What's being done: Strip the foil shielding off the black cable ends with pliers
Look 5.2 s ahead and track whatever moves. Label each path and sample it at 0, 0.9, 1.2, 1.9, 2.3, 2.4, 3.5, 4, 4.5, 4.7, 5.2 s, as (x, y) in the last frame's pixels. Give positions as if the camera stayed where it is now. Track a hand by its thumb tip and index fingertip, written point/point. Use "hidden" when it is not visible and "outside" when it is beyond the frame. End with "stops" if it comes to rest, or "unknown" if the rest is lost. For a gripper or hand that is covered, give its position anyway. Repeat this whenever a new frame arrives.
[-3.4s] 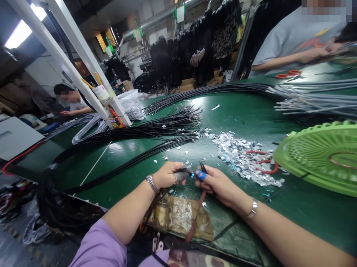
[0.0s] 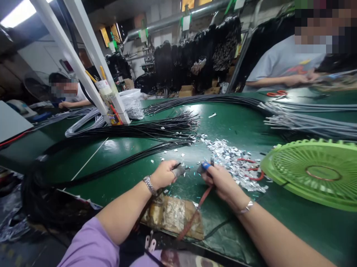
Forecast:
black snips with red strap: (212, 165) (196, 174) (202, 175) (205, 170) (202, 168) (203, 166) (205, 168) stops
black cable with foil ends: (178, 165) (187, 175) (184, 177) (186, 173) (183, 170) (182, 169) (185, 171) (185, 167) (187, 170) stops
left hand: (187, 168)/(178, 175) (186, 179)/(182, 182) (191, 183)/(183, 183) (191, 177)/(181, 178) (187, 176)/(180, 178) (187, 174)/(179, 177) (185, 175)/(180, 178) (188, 166)/(181, 174) (191, 170)/(183, 176) stops
right hand: (200, 161)/(203, 170) (198, 177)/(201, 178) (195, 179)/(196, 179) (192, 174)/(196, 175) (189, 172)/(196, 175) (193, 166)/(199, 170) (191, 170)/(195, 174) (193, 165)/(193, 170) (194, 164)/(193, 174) (193, 166)/(192, 174) (189, 171)/(194, 174)

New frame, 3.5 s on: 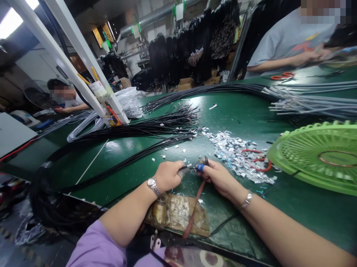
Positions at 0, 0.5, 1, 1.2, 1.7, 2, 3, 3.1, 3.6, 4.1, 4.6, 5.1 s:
black snips with red strap: (206, 162) (207, 161) (207, 163) (207, 163) (206, 164) (201, 167) (208, 161) (209, 160) (208, 162) (209, 163) stops
black cable with foil ends: (186, 168) (186, 164) (188, 166) (188, 165) (188, 167) (180, 162) (183, 163) stops
left hand: (187, 171)/(182, 175) (189, 162)/(182, 171) (192, 166)/(184, 173) (191, 164)/(184, 172) (193, 166)/(184, 173) (192, 162)/(183, 170) (187, 165)/(179, 171) (186, 166)/(178, 171) (189, 166)/(180, 171) stops
right hand: (192, 166)/(198, 170) (194, 161)/(195, 166) (194, 160)/(194, 170) (194, 162)/(194, 170) (190, 167)/(196, 170) (190, 169)/(195, 175) (195, 162)/(198, 166) (194, 162)/(198, 165) (191, 165)/(197, 168) (190, 165)/(196, 167) (193, 164)/(197, 162) (192, 166)/(194, 161)

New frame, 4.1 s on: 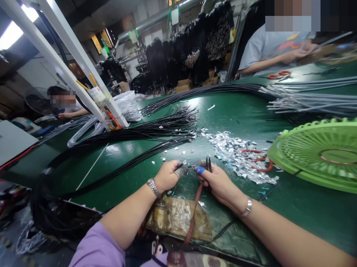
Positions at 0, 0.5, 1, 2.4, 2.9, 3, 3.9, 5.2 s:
black snips with red strap: (209, 165) (213, 164) (211, 166) (206, 165) (201, 169) (201, 170) (202, 170) (207, 166)
right hand: (190, 168)/(196, 169) (193, 167)/(197, 164) (192, 169)/(194, 163) (195, 161)/(196, 169) (187, 170)/(190, 169) (190, 169)/(192, 171) (187, 171)/(190, 169) (191, 170)/(196, 171)

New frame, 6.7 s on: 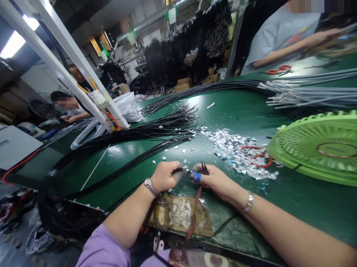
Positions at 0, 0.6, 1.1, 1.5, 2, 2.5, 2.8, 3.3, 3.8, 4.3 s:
black snips with red strap: (204, 170) (193, 187) (187, 221) (182, 254) (186, 258) outside outside (178, 263) (180, 266) outside
black cable with foil ends: (182, 170) (126, 220) outside (139, 247) outside outside outside outside outside outside
pink clothespin: (158, 244) (158, 244) (158, 244) (158, 244) (165, 253) (158, 265) outside (158, 261) (161, 259) (160, 256)
left hand: (183, 173)/(180, 175) (134, 227)/(136, 222) outside (143, 261)/(147, 257) outside outside outside outside outside outside
right hand: (188, 176)/(194, 177) (191, 185)/(199, 193) unknown

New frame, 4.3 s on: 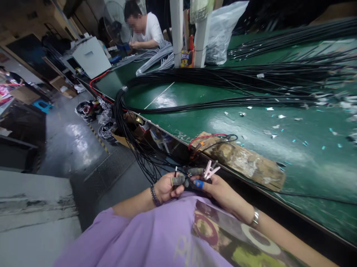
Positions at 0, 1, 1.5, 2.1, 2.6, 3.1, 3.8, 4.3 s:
black snips with red strap: (200, 177) (197, 177) (194, 176) (194, 179) (196, 180) (202, 184) (251, 207) (290, 152)
black cable with foil ends: (182, 175) (181, 172) (184, 174) (184, 175) (184, 175) (181, 179) (150, 128) (197, 111)
left hand: (185, 178)/(182, 182) (185, 172)/(175, 179) (190, 177)/(181, 182) (189, 178)/(179, 182) (188, 181)/(177, 181) (187, 177)/(182, 184) (151, 137)/(162, 129) (203, 109)/(201, 113)
right hand: (192, 180)/(192, 178) (193, 185)/(196, 189) (201, 184)/(193, 183) (200, 185)/(196, 189) (204, 185)/(197, 188) (208, 182)/(209, 189) (256, 211)/(241, 207) (300, 159)/(277, 153)

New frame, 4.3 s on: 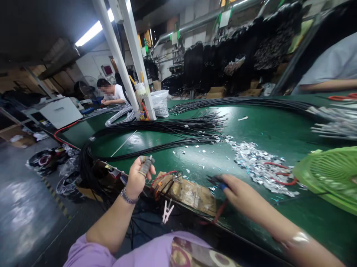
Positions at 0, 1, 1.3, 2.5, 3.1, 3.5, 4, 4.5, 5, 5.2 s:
black snips with red strap: (215, 181) (226, 157) (229, 151) (210, 166) (210, 165) (211, 166) (219, 166) (216, 166) (219, 164) (222, 165)
black cable with foil ends: (148, 162) (142, 163) (176, 150) (198, 158) (202, 160) (202, 159) (201, 161) (201, 170) (199, 157) (202, 161)
left hand: (151, 160)/(153, 161) (143, 161)/(146, 166) (180, 150)/(180, 157) (197, 160)/(195, 162) (194, 164)/(195, 165) (201, 161)/(197, 164) (204, 160)/(197, 165) (200, 172)/(199, 175) (205, 158)/(196, 161) (205, 162)/(199, 164)

